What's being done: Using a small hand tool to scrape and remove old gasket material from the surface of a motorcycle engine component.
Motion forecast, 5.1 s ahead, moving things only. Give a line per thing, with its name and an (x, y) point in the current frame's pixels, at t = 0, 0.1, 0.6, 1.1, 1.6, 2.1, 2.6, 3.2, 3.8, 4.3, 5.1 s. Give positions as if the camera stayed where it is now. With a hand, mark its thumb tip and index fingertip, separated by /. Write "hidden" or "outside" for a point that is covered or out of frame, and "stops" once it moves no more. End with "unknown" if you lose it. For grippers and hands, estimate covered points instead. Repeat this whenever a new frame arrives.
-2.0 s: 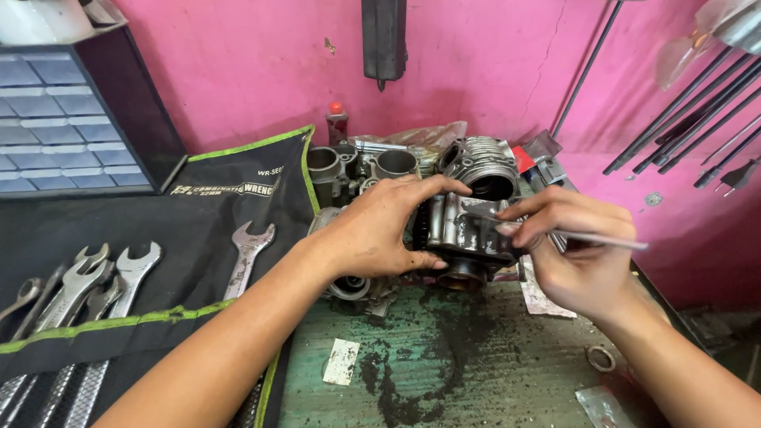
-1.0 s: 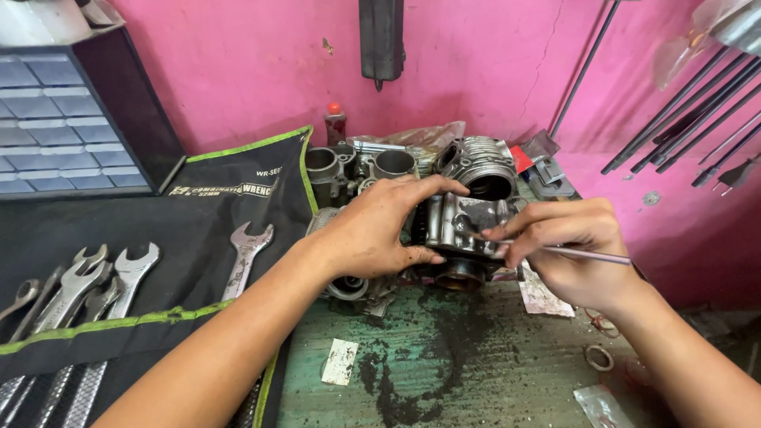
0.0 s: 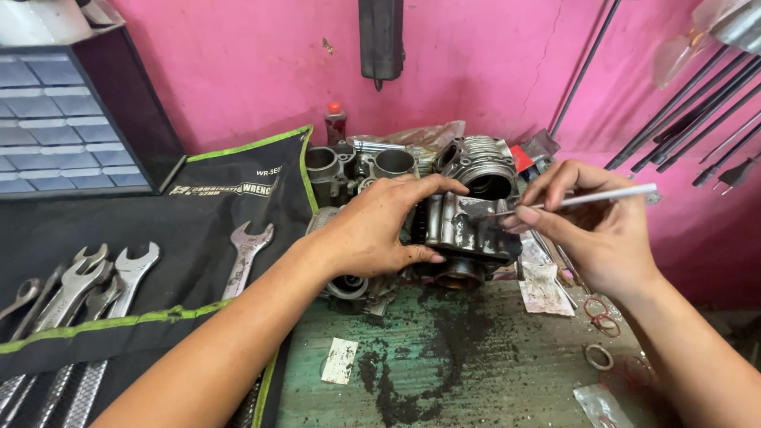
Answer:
thin silver scraping tool: (566, 202) (555, 203) (546, 219) (543, 242) (562, 241) (592, 233) (599, 235) (606, 233) (598, 233) (588, 216) (595, 203)
left hand: (440, 267)/(465, 193) (439, 267)/(464, 192) (440, 267)/(464, 193) (440, 268)/(464, 192) (439, 267)/(465, 193) (437, 266)/(463, 192) (435, 253)/(464, 193) (423, 254)/(460, 216) (442, 254)/(460, 191) (452, 255)/(469, 184) (467, 236)/(468, 183)
right hand: (522, 216)/(545, 212) (511, 216)/(546, 202) (507, 231)/(546, 232) (501, 250)/(539, 256) (513, 246)/(555, 256) (537, 241)/(580, 251) (544, 251)/(591, 252) (551, 246)/(594, 250) (555, 252)/(600, 241) (546, 237)/(592, 236) (558, 215)/(588, 218)

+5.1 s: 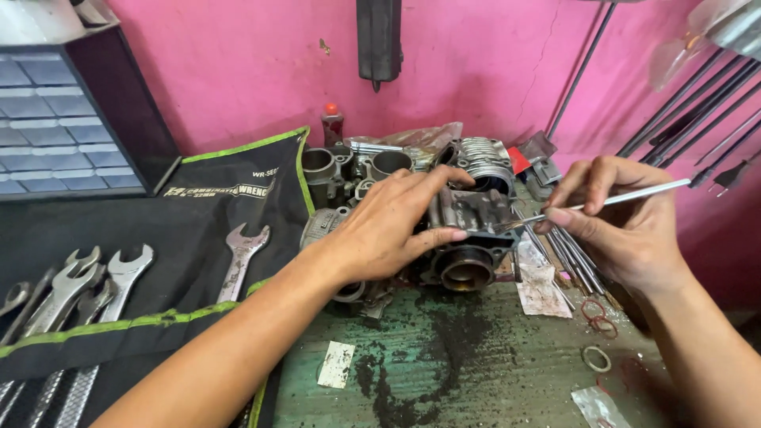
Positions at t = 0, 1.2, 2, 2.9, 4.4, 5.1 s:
thin silver scraping tool: (594, 204) (545, 222) (557, 219) (565, 232) (558, 237) (544, 248)
left hand: (466, 238)/(467, 184) (457, 221)/(462, 205) stops
right hand: (557, 217)/(587, 219) (500, 232)/(541, 234) (509, 227)/(555, 233) (509, 230)/(561, 251) (509, 231)/(562, 253) (492, 246)/(540, 264)

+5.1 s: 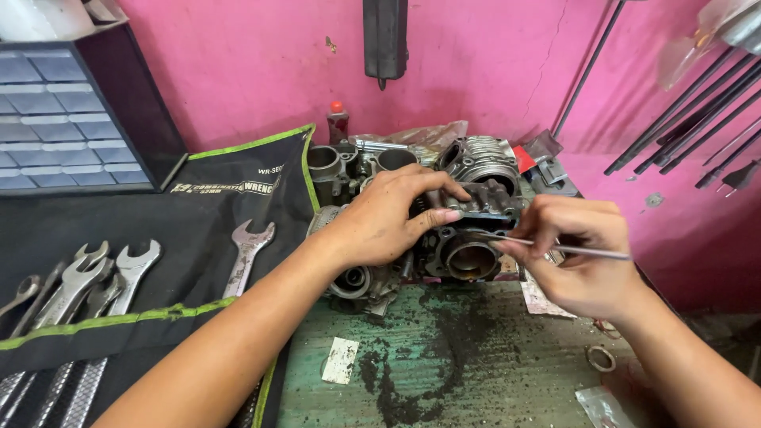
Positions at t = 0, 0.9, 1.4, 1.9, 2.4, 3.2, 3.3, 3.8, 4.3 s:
thin silver scraping tool: (549, 246) (576, 235) (556, 254) (553, 255) (561, 250) (578, 208) (573, 209) (571, 203) (565, 207)
right hand: (497, 244)/(545, 263) (519, 233)/(579, 253) (538, 240)/(549, 269) (506, 242)/(538, 271) (506, 239)/(540, 268) (524, 216)/(573, 219) (517, 218)/(563, 219) (537, 213)/(572, 200) (532, 217)/(579, 213)

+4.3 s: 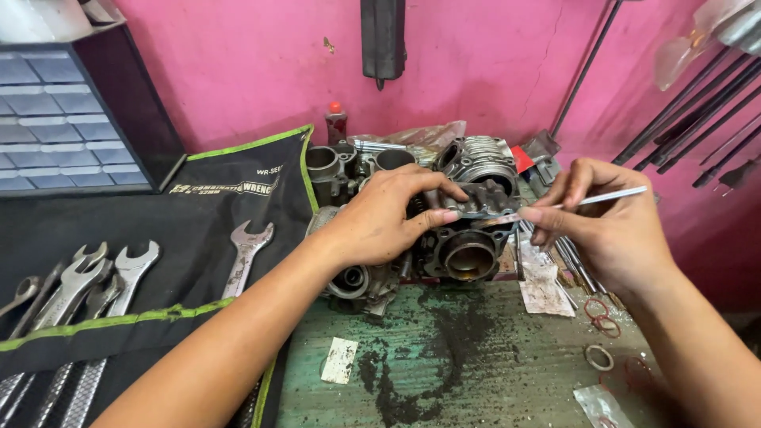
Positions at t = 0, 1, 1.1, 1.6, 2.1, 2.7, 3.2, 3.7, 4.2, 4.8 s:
thin silver scraping tool: (562, 207) (579, 217) (573, 214) (577, 217) (560, 233) (566, 227) (545, 225) (555, 224) (563, 225) (596, 235)
right hand: (529, 217)/(576, 213) (526, 221)/(584, 228) (524, 221)/(576, 226) (524, 220)/(572, 228) (508, 228)/(552, 253) (520, 217)/(561, 243) (499, 219)/(543, 237) (509, 217)/(556, 239) (520, 214)/(569, 240) (536, 223)/(592, 259)

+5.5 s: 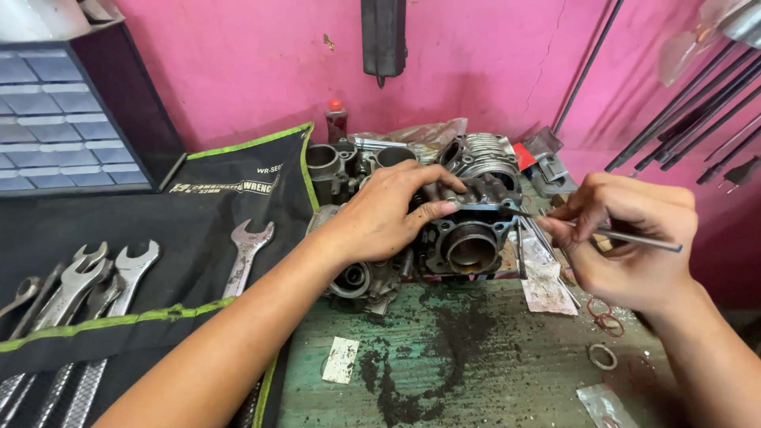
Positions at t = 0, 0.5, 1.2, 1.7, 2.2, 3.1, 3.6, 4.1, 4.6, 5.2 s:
thin silver scraping tool: (592, 229) (559, 239) (556, 248) (537, 251) (516, 252) (502, 258) (504, 263) (502, 267) (499, 269) (505, 261)
left hand: (456, 206)/(463, 191) (442, 195)/(462, 190) stops
right hand: (536, 217)/(586, 250) (508, 236)/(540, 256) (516, 224)/(548, 257) (494, 236)/(531, 264) (477, 242)/(513, 270) (467, 244)/(497, 274) (480, 253)/(502, 284) (476, 256)/(501, 290) (469, 257)/(498, 292) (477, 252)/(498, 281)

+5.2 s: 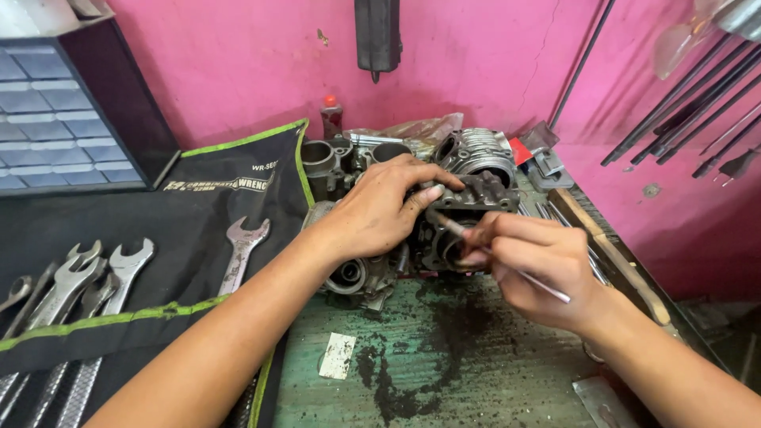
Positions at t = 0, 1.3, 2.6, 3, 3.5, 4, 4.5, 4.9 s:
thin silver scraping tool: (501, 256) (523, 243) (530, 247) (516, 260) (521, 259) (517, 245) (527, 240) (510, 242)
left hand: (436, 188)/(459, 184) (420, 190)/(458, 186) (422, 191)/(461, 184) stops
right hand: (473, 248)/(494, 276) (477, 225)/(516, 254) (490, 218)/(533, 260) (477, 234)/(512, 274) (479, 236)/(519, 271) (479, 222)/(514, 260) (486, 212)/(523, 253) (473, 232)/(509, 258)

